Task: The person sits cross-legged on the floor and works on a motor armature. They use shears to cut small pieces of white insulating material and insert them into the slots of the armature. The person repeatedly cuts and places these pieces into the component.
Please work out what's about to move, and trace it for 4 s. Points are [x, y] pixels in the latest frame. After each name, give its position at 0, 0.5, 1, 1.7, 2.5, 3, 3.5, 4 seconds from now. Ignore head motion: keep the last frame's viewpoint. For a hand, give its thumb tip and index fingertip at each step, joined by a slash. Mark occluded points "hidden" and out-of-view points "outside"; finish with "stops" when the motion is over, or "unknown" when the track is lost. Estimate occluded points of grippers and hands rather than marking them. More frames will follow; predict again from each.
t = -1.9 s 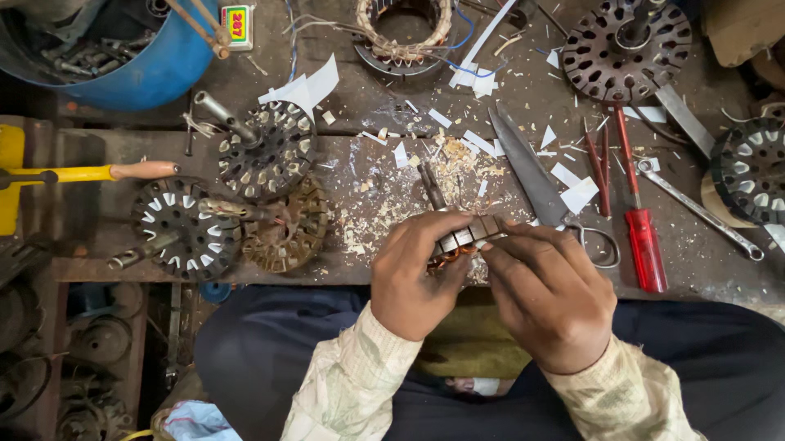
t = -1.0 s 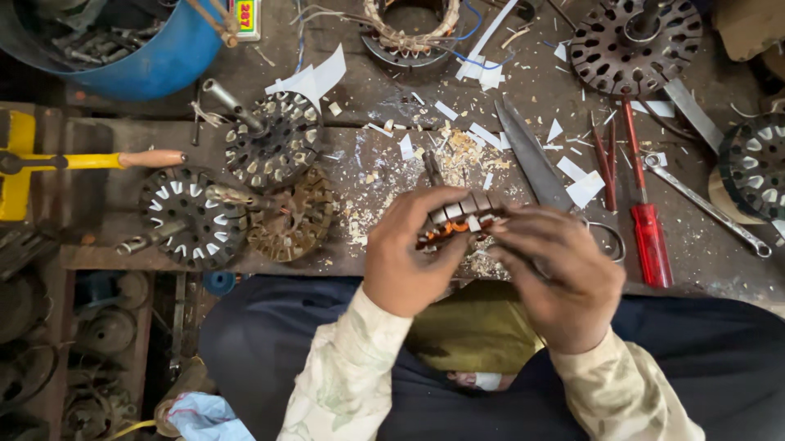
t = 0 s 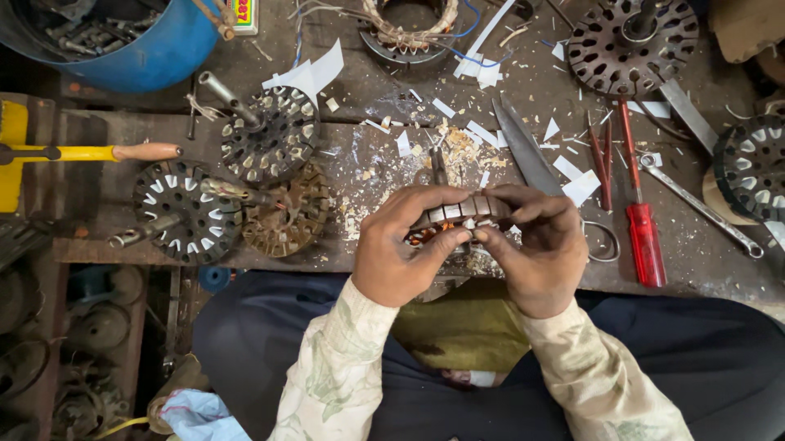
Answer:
motor armature with orange copper windings: [456, 217] [462, 217] [458, 232] [445, 235] [440, 236] [444, 226] [462, 253] [458, 232]
large metal shears: [540, 178] [540, 178] [540, 178] [540, 178] [540, 178] [540, 178] [540, 178] [566, 217]
left hand: [464, 232]/[458, 194] [464, 232]/[459, 199] [465, 238]/[461, 197] [457, 225]/[457, 180] [456, 210]/[450, 128] [445, 210]/[436, 197] [445, 206]/[440, 194] [477, 243]/[469, 234]
right hand: [480, 233]/[519, 213] [478, 230]/[518, 230] [482, 230]/[519, 225] [475, 223]/[472, 210] [475, 214]/[481, 192] [491, 212]/[473, 192] [494, 226]/[493, 195] [566, 253]/[592, 205]

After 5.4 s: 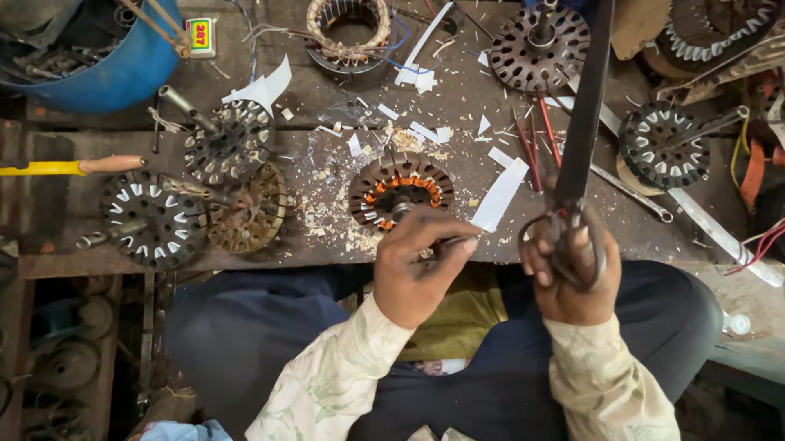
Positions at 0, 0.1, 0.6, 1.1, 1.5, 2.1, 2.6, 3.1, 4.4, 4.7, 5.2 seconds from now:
large metal shears: [574, 178] [567, 191] [500, 253] [492, 251] [494, 250] [497, 173] [463, 150] stops
small white insulation piece: hidden hidden [490, 177] [480, 178] [483, 181] [468, 212] [493, 243] [486, 248] [493, 247] [485, 247] [501, 248]
left hand: [470, 242]/[473, 228] [468, 234]/[485, 214] [477, 184]/[478, 169] [475, 182]/[475, 168] [479, 185]/[479, 168] [456, 213]/[457, 199] [484, 250]/[483, 241] [479, 247]/[480, 242] [485, 251]/[489, 241] [472, 244]/[471, 242] [481, 248]/[481, 234]
right hand: [591, 232]/[555, 191] [591, 261]/[533, 201] [475, 323]/[482, 262] [470, 318]/[480, 261] [470, 316]/[477, 263] [508, 212]/[518, 198] [502, 256]/[512, 235] [498, 260]/[502, 248] [509, 257]/[504, 241] [495, 257]/[500, 242] [501, 256]/[509, 246]

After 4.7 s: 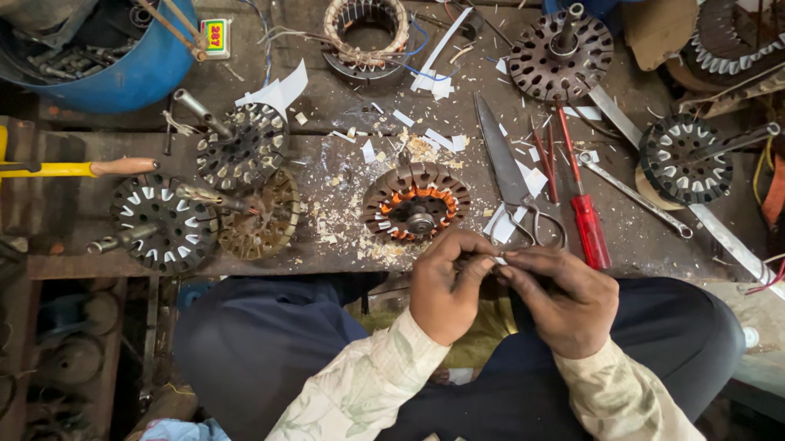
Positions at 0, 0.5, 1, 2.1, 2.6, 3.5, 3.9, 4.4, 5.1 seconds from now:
motor armature with orange copper windings: [416, 203] [416, 203] [405, 203] [412, 187] [412, 185] [417, 187] [421, 186] [424, 184] [427, 184]
small white insulation piece: [500, 260] [519, 262] [436, 188] [452, 211] [451, 213] [451, 217] [453, 212] stops
left hand: [486, 256]/[485, 254] [498, 262]/[497, 247] [404, 209]/[394, 194] [417, 238]/[434, 218] [418, 237]/[433, 216] [419, 238]/[435, 219] [422, 240]/[437, 220] stops
right hand: [511, 270]/[516, 256] [519, 271]/[527, 260] [449, 196]/[451, 179] [461, 224]/[466, 211] [459, 224]/[465, 212] [462, 235]/[462, 216] [460, 225]/[466, 211] [459, 230]/[463, 211] [463, 228]/[452, 207]

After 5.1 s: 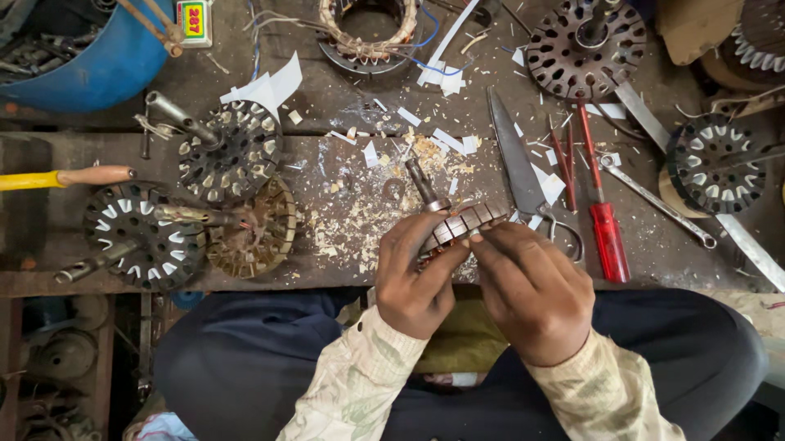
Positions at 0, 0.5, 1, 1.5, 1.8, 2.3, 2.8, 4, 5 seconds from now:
motor armature with orange copper windings: [461, 229] [452, 232] [460, 233] [462, 230] [463, 235] [463, 250] [471, 279] [437, 237] [445, 229]
small white insulation piece: [472, 234] [458, 230] [458, 237] [456, 235] [458, 239] hidden hidden hidden hidden
left hand: [444, 259]/[462, 241] [452, 249]/[425, 206] [455, 247]/[438, 209] [450, 244]/[439, 211] [450, 247]/[441, 217] [459, 262]/[447, 236] [475, 317]/[472, 275] [439, 256]/[431, 214] [411, 224]/[373, 200]
right hand: [487, 253]/[478, 232] [514, 231]/[527, 211] [472, 246]/[487, 202] [469, 243]/[483, 204] [467, 247]/[488, 216] [468, 262]/[492, 235] [495, 294]/[504, 264] [468, 249]/[459, 237] [541, 237]/[565, 198]

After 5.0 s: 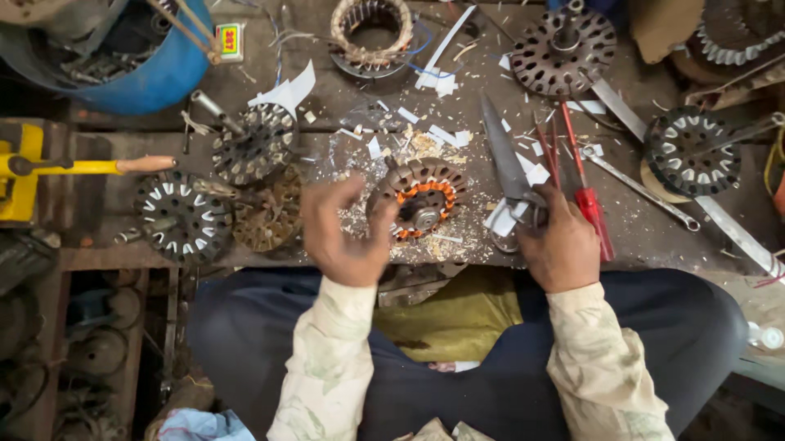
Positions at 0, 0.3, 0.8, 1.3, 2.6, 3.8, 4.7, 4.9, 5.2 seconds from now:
large metal shears: [514, 184] [602, 156] [675, 178] [667, 189] [495, 273] [497, 264] [527, 223] [509, 162] [491, 168]
wide white insulation strip: [504, 217] [514, 193] [508, 215] [566, 204] [558, 206] stops
narrow white insulation piece: hidden [522, 160] [522, 160] [522, 160] [442, 154] [470, 194] [330, 158] [330, 149] [358, 149]
left hand: [394, 200]/[361, 178] [512, 271]/[516, 232] [488, 247]/[499, 237] [513, 221]/[527, 208] [414, 170]/[406, 136] [460, 198]/[468, 177] [326, 165]/[326, 136] [327, 159]/[318, 138] [351, 162]/[345, 148]
right hand: [520, 223]/[538, 186] [596, 219]/[628, 171] [646, 243]/[642, 215] [671, 249]/[632, 236] [507, 339]/[470, 270] [476, 329]/[472, 271] [503, 265]/[524, 227] [505, 204]/[542, 167] [491, 206]/[508, 179]

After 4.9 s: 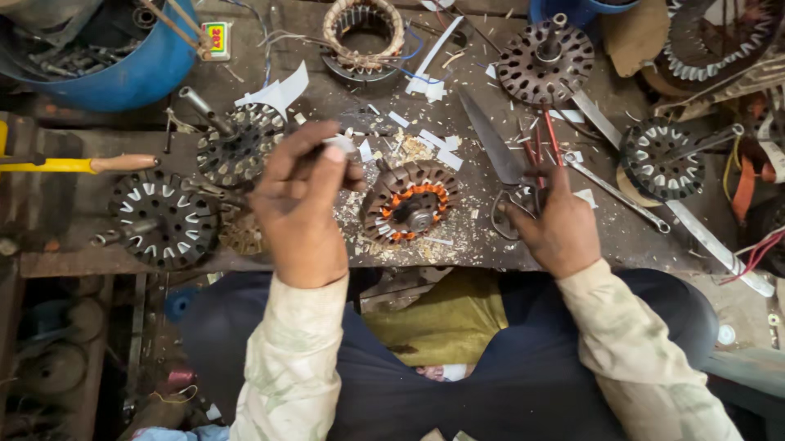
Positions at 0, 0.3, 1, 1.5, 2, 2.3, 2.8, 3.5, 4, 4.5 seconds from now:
large metal shears: [507, 168] [489, 173] [478, 164] stops
narrow white insulation piece: [340, 145] [367, 146] [454, 211] [501, 247] [508, 245] [536, 239] [508, 242] [500, 249] [523, 233] [457, 198]
left hand: [336, 155]/[327, 134] [359, 159]/[354, 146] [509, 258]/[510, 246] [494, 250]/[495, 243] [498, 246]/[496, 241] [508, 253]/[508, 236] [498, 248]/[504, 238] [489, 245]/[488, 244] [423, 208]/[425, 185] [429, 210]/[405, 162]
right hand: [503, 209]/[538, 173] [489, 211]/[506, 185] [530, 264]/[538, 250] [514, 259]/[519, 242] [514, 261]/[521, 244] [535, 249]/[545, 237] [520, 250]/[519, 239] [511, 256]/[516, 247] [527, 242]/[537, 230] [471, 212]/[476, 201]

